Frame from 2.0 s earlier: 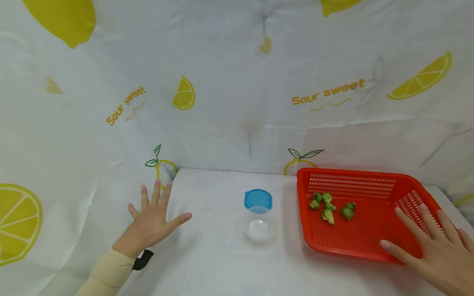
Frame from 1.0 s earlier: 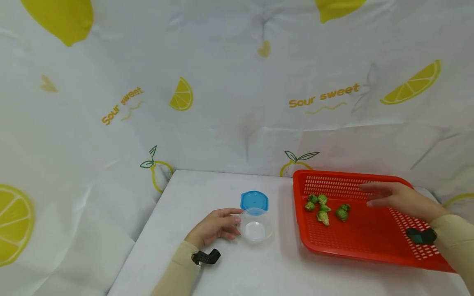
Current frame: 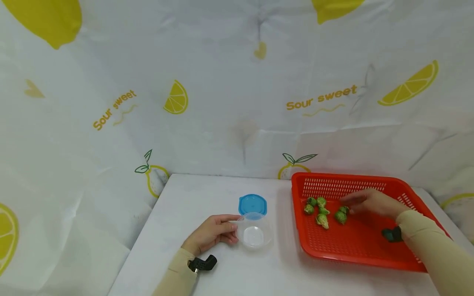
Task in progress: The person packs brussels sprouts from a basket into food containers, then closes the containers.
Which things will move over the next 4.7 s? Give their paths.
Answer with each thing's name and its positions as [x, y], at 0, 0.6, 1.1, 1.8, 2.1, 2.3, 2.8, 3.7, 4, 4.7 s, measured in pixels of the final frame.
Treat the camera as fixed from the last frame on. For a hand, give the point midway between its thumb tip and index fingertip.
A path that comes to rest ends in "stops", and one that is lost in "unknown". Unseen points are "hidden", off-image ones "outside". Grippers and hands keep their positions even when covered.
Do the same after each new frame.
small dark green brussels sprout: [344, 210] [344, 210] [344, 210] [346, 202] [330, 202] [312, 204] [257, 213] [246, 227] [245, 228] [244, 233]
right hand: [352, 207] [351, 208] [349, 209] [354, 203] [336, 204] [317, 207] [263, 214] [250, 229] stops

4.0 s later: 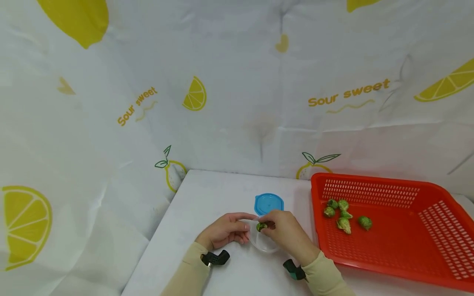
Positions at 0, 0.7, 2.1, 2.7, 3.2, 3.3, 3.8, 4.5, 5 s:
round green brussels sprout: [365, 223] [365, 223] [365, 223] [365, 223] [364, 223] [364, 222] [368, 218] [352, 213] [317, 211]
right hand: [265, 229] [265, 229] [361, 207] [375, 219] [371, 221] [371, 221] [374, 216] [358, 213] [322, 213]

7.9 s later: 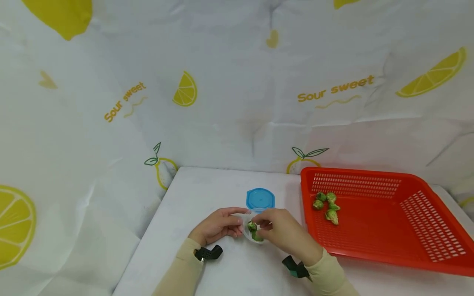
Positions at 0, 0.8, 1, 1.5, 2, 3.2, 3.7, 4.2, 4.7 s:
pale green brussels sprout: [331, 197] [331, 197] [331, 197] [331, 197] [331, 197] [331, 196] [343, 191] [342, 189] [309, 195]
right hand: [261, 230] [334, 192] [343, 191] [341, 195] [339, 197] [339, 197] [349, 192] [350, 188] [315, 195]

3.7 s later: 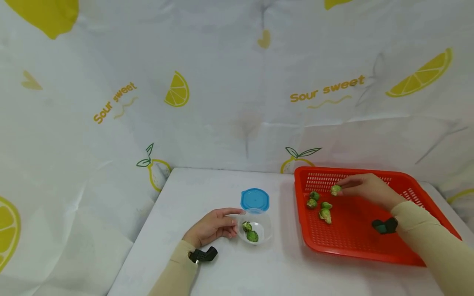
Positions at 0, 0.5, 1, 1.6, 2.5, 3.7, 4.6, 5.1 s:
pale green brussels sprout: [336, 190] [335, 188] [303, 195] [266, 204] [254, 218] [260, 229] stops
right hand: [342, 191] [342, 187] [308, 195] [273, 204] [259, 220] [260, 223] [332, 194] [337, 201]

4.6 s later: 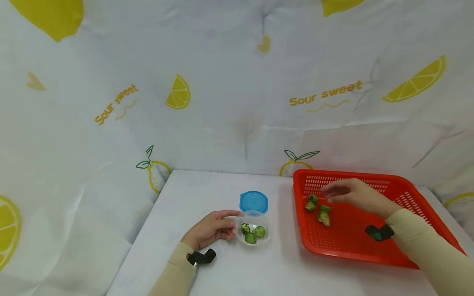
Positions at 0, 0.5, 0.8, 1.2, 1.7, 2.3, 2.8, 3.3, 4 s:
small bright green brussels sprout: [324, 209] [324, 209] [324, 209] [324, 207] [324, 208] [327, 202] [339, 199] [336, 202] [284, 208]
right hand: [330, 197] [335, 204] [334, 207] [331, 209] [329, 210] [333, 205] [344, 201] [343, 206] [290, 211]

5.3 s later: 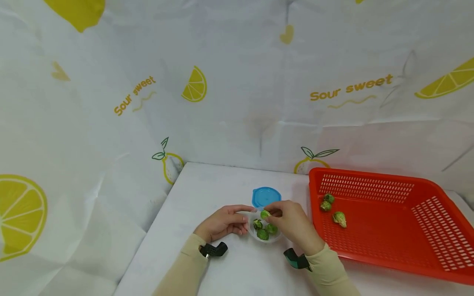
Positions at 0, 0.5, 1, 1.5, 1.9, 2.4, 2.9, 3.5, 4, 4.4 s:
right hand: [271, 216] [271, 216] [271, 216] [272, 215] [295, 203] [336, 201] [351, 207] [346, 215] stops

